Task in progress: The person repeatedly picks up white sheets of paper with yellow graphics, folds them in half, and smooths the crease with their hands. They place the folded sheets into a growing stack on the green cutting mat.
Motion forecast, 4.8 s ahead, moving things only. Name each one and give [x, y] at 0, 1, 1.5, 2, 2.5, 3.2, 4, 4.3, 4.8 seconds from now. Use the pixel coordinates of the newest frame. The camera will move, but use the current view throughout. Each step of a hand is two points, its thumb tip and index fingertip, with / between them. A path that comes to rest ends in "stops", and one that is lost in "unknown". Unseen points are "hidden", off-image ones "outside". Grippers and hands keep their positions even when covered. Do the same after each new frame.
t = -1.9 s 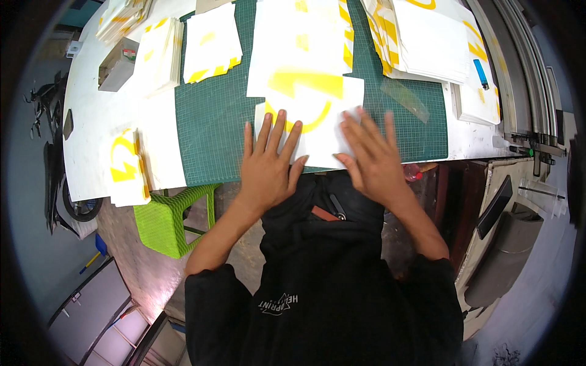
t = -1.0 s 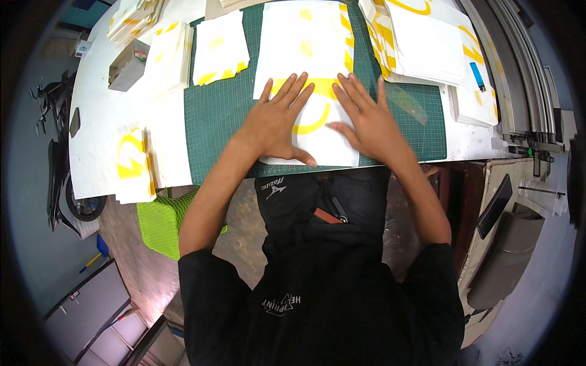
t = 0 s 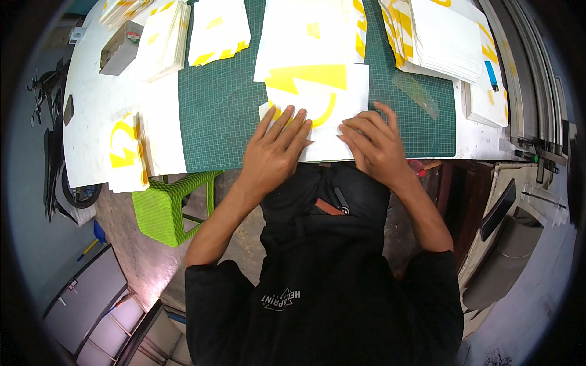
white paper sheet with large yellow logo: [316, 112] [317, 129] stops
left hand: [305, 142]/[308, 123] [307, 173]/[310, 159] [309, 176]/[309, 159] [326, 186]/[321, 157] [323, 186]/[321, 158] [320, 186]/[319, 157] [321, 186]/[319, 157] [322, 184]/[320, 156] [311, 183]/[306, 152]
right hand: [346, 139]/[341, 127] [348, 165]/[346, 155] [349, 165]/[346, 157] [349, 165]/[347, 156] [350, 166]/[348, 157] [354, 166]/[351, 156] [353, 167]/[351, 157] [352, 167]/[351, 157] [335, 173]/[337, 155]

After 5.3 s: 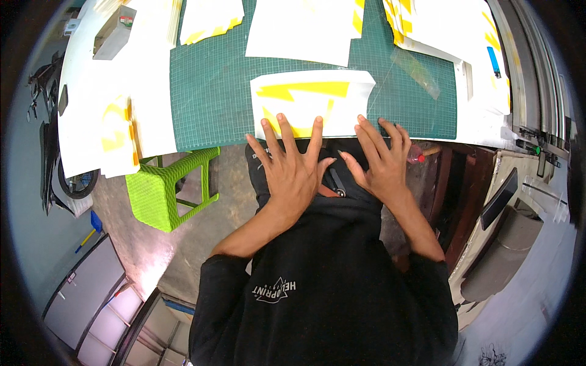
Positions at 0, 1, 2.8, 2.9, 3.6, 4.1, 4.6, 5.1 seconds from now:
white paper sheet with large yellow logo: [310, 104] [302, 102] [294, 99] [294, 98] [293, 99] [299, 100] [306, 101] [307, 101]
clear plastic ruler: [416, 74] [416, 74] [416, 74] [416, 74] [416, 74] [413, 77] [410, 80] [363, 71]
left hand: [331, 159]/[317, 118] [334, 168]/[332, 125] [336, 162]/[328, 123] [327, 157]/[318, 122] [293, 128]/[275, 87] [290, 127]/[271, 84] [287, 127]/[269, 85] unknown
right hand: [347, 154]/[359, 128] [303, 77]/[299, 71] [283, 75]/[289, 72] [283, 75]/[289, 72] [281, 76]/[289, 72] [356, 76]/[372, 59] [416, 91]/[428, 85] [350, 90]/[358, 79]

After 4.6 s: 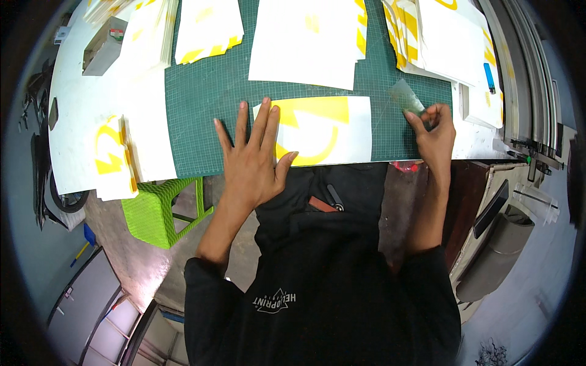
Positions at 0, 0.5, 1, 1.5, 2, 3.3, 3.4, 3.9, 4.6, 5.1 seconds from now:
white paper sheet with large yellow logo: [313, 131] [313, 130] [313, 129] [327, 183] [152, 26] [140, 35] stops
clear plastic ruler: [409, 101] [366, 95] [418, 133] [423, 120] stops
white paper sheet with small yellow print: [308, 29] [308, 29] [308, 29] [308, 29] [308, 24] [306, 102] [307, 102] [305, 101] [313, 99] [321, 110]
right hand: [414, 112]/[427, 106] [352, 114]/[361, 103] [410, 142]/[419, 135] [402, 153]/[416, 132] [308, 120]/[317, 88] [346, 89]/[363, 90] [343, 89]/[361, 90] [344, 88]/[360, 88] [349, 86]/[361, 81] [375, 102]/[385, 102]

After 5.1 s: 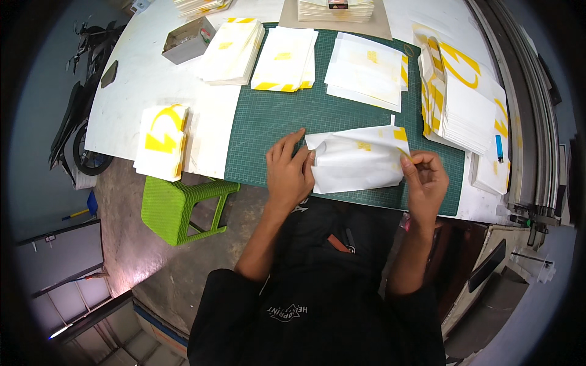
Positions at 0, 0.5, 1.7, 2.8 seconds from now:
left hand: [309, 156]/[310, 145] [309, 163]/[312, 152] [327, 176]/[328, 159] [316, 172]/[327, 171]
right hand: [401, 158]/[408, 159] [412, 157]/[413, 159] [395, 184]/[396, 174] [391, 189]/[386, 181]

